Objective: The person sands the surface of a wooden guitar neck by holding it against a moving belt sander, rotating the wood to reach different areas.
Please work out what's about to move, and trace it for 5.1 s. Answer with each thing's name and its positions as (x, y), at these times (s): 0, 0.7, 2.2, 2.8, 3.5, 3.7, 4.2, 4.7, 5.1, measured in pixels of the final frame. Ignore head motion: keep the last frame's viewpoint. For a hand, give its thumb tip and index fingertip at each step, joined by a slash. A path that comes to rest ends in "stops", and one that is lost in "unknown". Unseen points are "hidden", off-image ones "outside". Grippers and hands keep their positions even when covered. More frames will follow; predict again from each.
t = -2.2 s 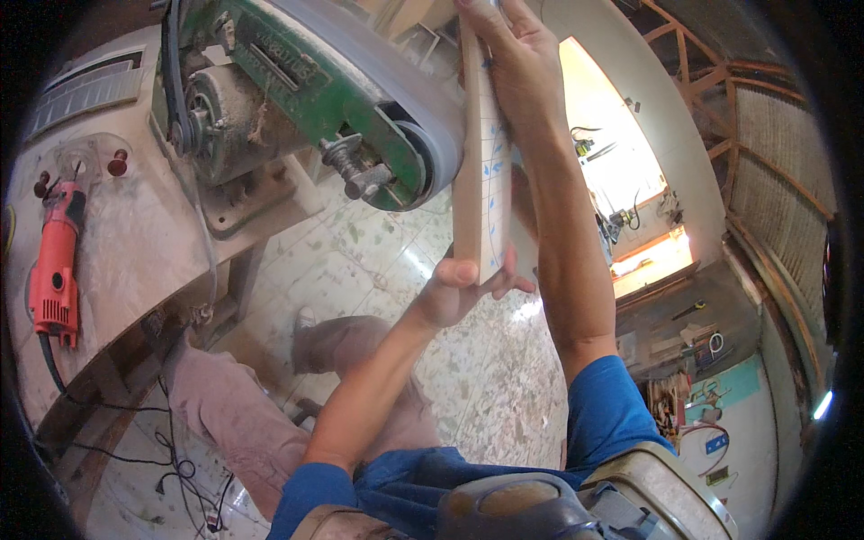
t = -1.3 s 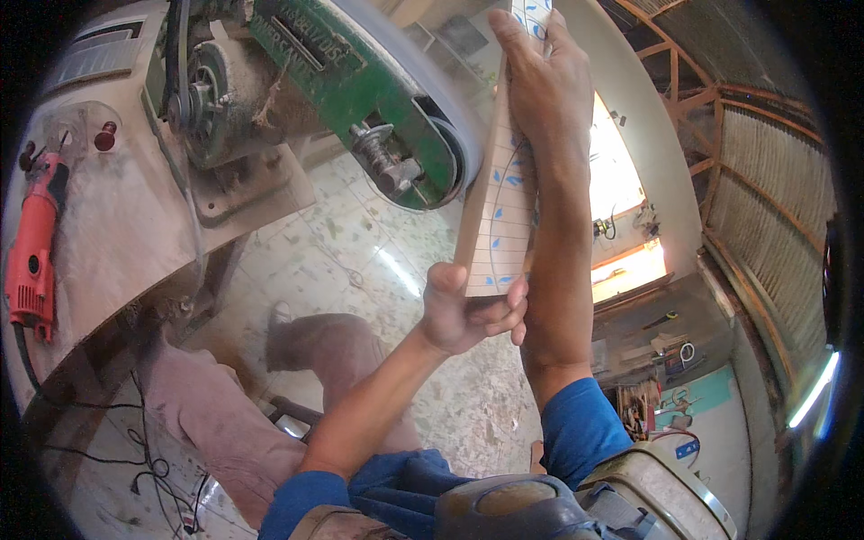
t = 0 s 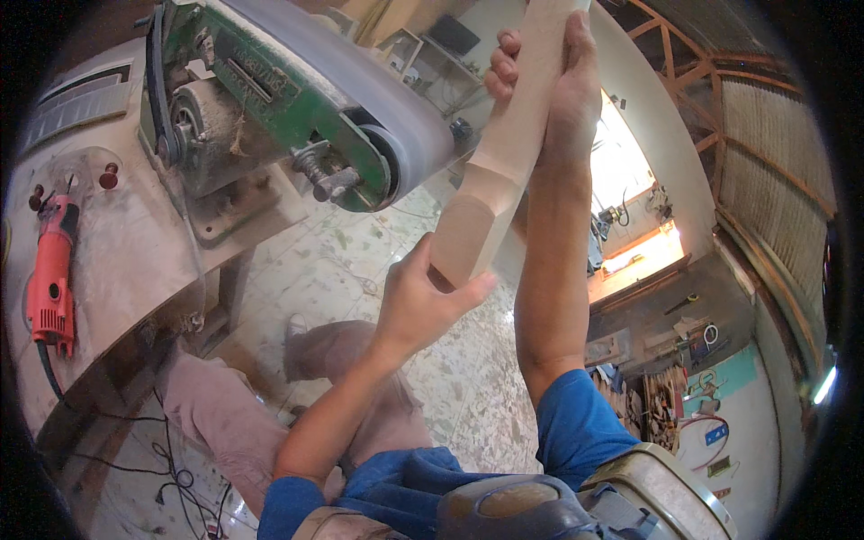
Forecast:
wooden guitar neck: (513, 135) (480, 125) (459, 133) (456, 137) (458, 136) (456, 137) (455, 140) (473, 131) (478, 131)
left hand: (491, 278)/(465, 247) (476, 269)/(466, 251) (463, 270)/(472, 265) (461, 269)/(475, 272) (460, 274)/(483, 261) (458, 274)/(485, 258) (460, 271)/(484, 264) (484, 267)/(475, 246) (488, 267)/(469, 241)
right hand: (582, 17)/(532, 17) outside outside outside outside outside outside outside outside

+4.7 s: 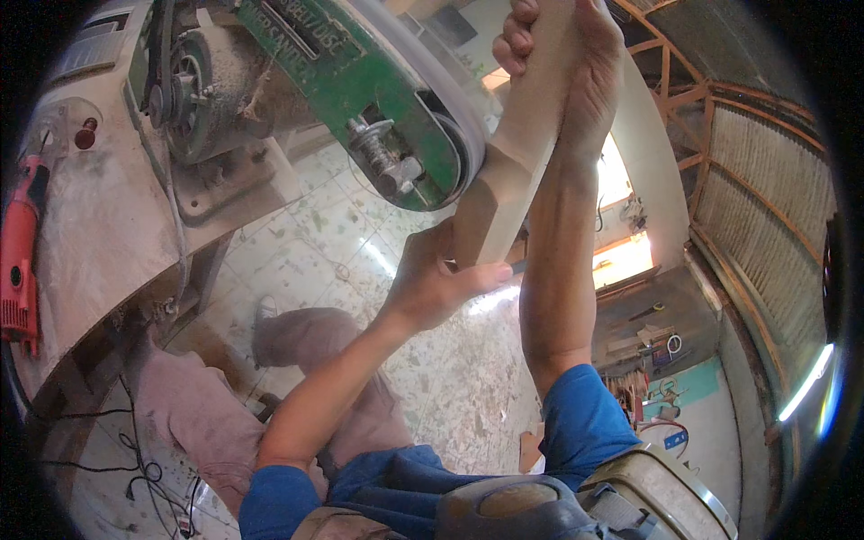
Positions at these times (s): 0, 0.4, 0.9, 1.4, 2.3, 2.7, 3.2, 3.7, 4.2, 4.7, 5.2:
wooden guitar neck: (524, 135) (530, 136) (522, 137) (509, 143) (508, 145) (530, 132) (519, 138) (501, 153) (488, 188) (512, 138) (551, 150)
left hand: (506, 272)/(492, 249) (509, 273)/(486, 242) (494, 273)/(488, 254) (476, 273)/(491, 268) (482, 282)/(491, 266) (510, 278)/(489, 244) (494, 278)/(484, 251) (466, 281)/(495, 268) (450, 269)/(501, 288) (488, 283)/(485, 265) (507, 276)/(470, 243)
right hand: outside (624, 7)/outside outside outside outside (580, 13)/outside (555, 6)/outside (520, 6)/outside (525, 25)/outside (528, 6)/outside (631, 84)/(595, 12)

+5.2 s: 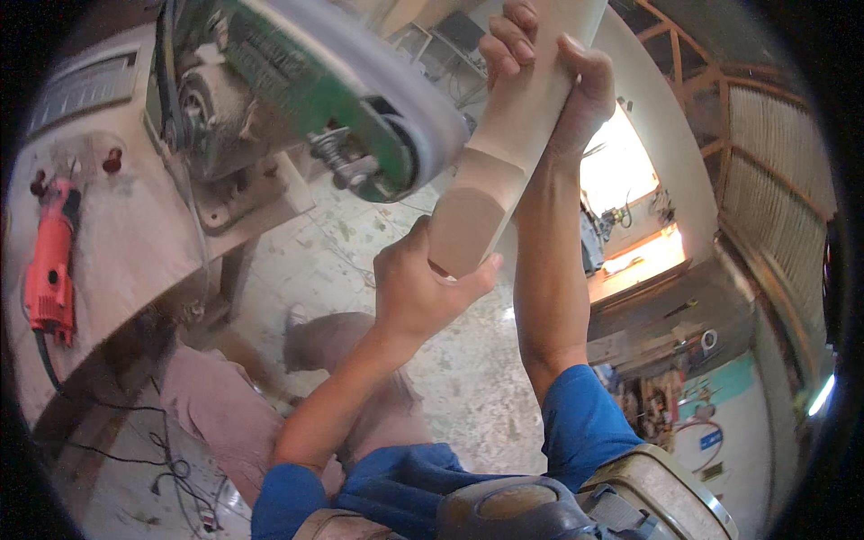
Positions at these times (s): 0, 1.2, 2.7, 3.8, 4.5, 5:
wooden guitar neck: (513, 131) (518, 234) (502, 224) (426, 223) (433, 215) (431, 222)
left hand: (493, 262)/(456, 233) (457, 278)/(422, 246) (426, 293)/(412, 271) (375, 289)/(376, 277) (385, 294)/(392, 290) (387, 304)/(397, 294)
right hand: (575, 47)/outside (568, 224)/(546, 219) (657, 158)/(632, 111) (567, 115)/(551, 77) (526, 106)/(530, 69) (508, 98)/(525, 73)

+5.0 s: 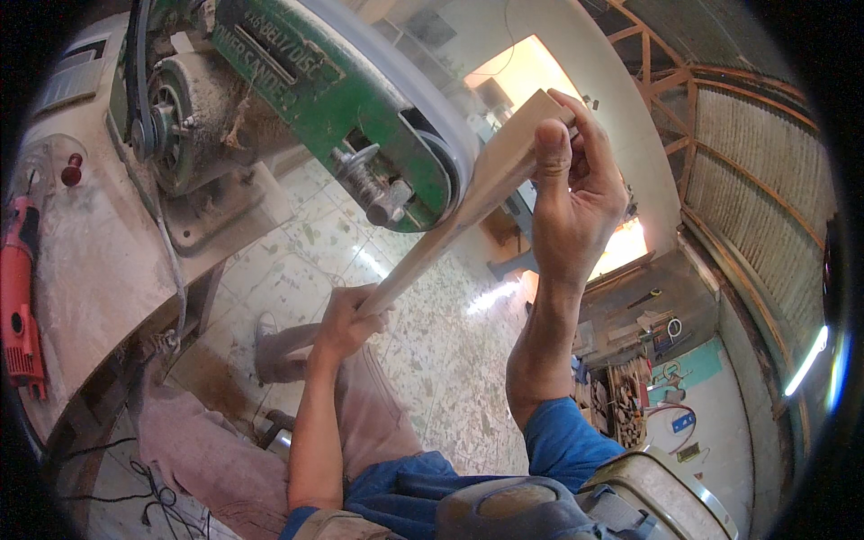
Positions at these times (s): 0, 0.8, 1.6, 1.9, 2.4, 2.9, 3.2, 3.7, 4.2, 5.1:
left hand: (379, 320)/(387, 308) (380, 322)/(389, 312) (372, 328)/(383, 320) (369, 331)/(380, 322) (367, 285)/(360, 267) (360, 289)/(350, 274) (362, 289)/(351, 273) (367, 290)/(362, 278) (383, 297)/(372, 285) (383, 315)/(385, 307)
right hand: (544, 126)/(553, 98) (523, 127)/(555, 111) (529, 151)/(558, 131) (526, 159)/(556, 138) (626, 177)/(589, 124) (615, 183)/(575, 118) (612, 179)/(571, 114) (607, 181)/(570, 114) (588, 181)/(588, 99) (554, 135)/(562, 99)

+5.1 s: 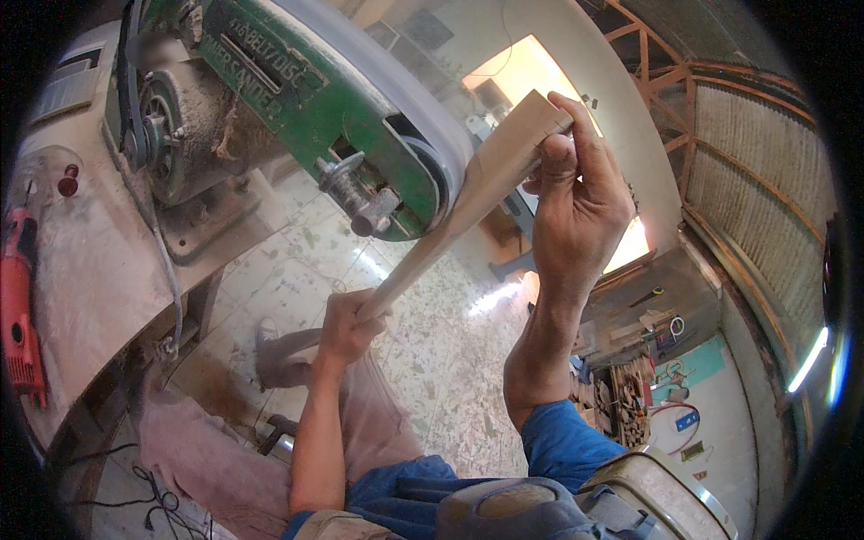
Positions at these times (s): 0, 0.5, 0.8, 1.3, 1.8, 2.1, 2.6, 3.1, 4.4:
wooden guitar neck: (436, 240) (434, 246) (435, 246) (434, 249) (443, 233) (460, 239) (443, 235) (435, 236) (444, 234)
left hand: (381, 320)/(384, 312) (379, 329)/(387, 316) (376, 331)/(386, 322) (374, 335)/(387, 324) (375, 319)/(376, 308) (374, 293)/(365, 281) (372, 296)/(368, 289) (376, 296)/(371, 294) (390, 313)/(389, 308)
right hand: (549, 136)/(557, 98) (536, 137)/(556, 111) (533, 136)/(556, 115) (529, 147)/(554, 127) (547, 158)/(557, 122) (638, 173)/(600, 123) (615, 131)/(579, 90) (580, 122)/(558, 85) (548, 127)/(552, 90)

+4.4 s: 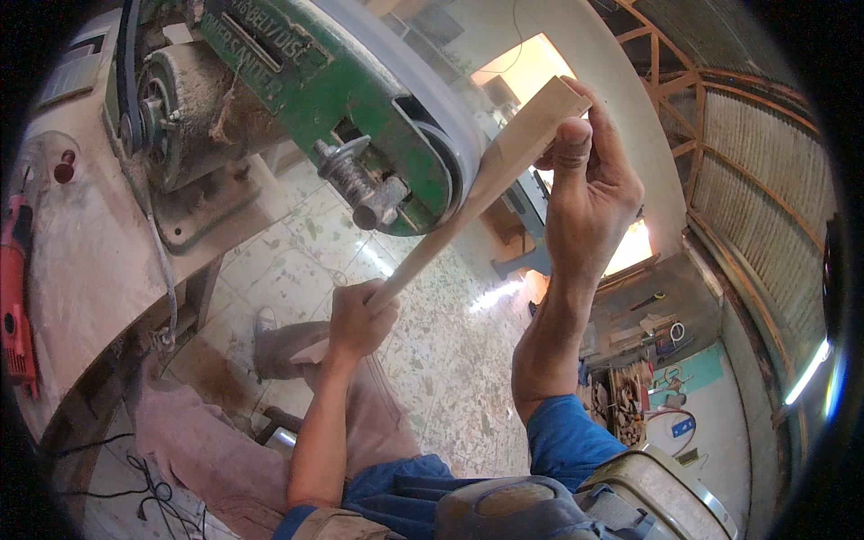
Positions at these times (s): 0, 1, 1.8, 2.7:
wooden guitar neck: (450, 229) (443, 243) (480, 259) (462, 249)
left hand: (391, 309)/(390, 304) (385, 322)/(386, 315) (435, 303)/(398, 290) (383, 301)/(365, 287)
right hand: (566, 121)/(569, 84) (535, 132)/(569, 113) (555, 256)/(511, 232) (619, 185)/(595, 143)

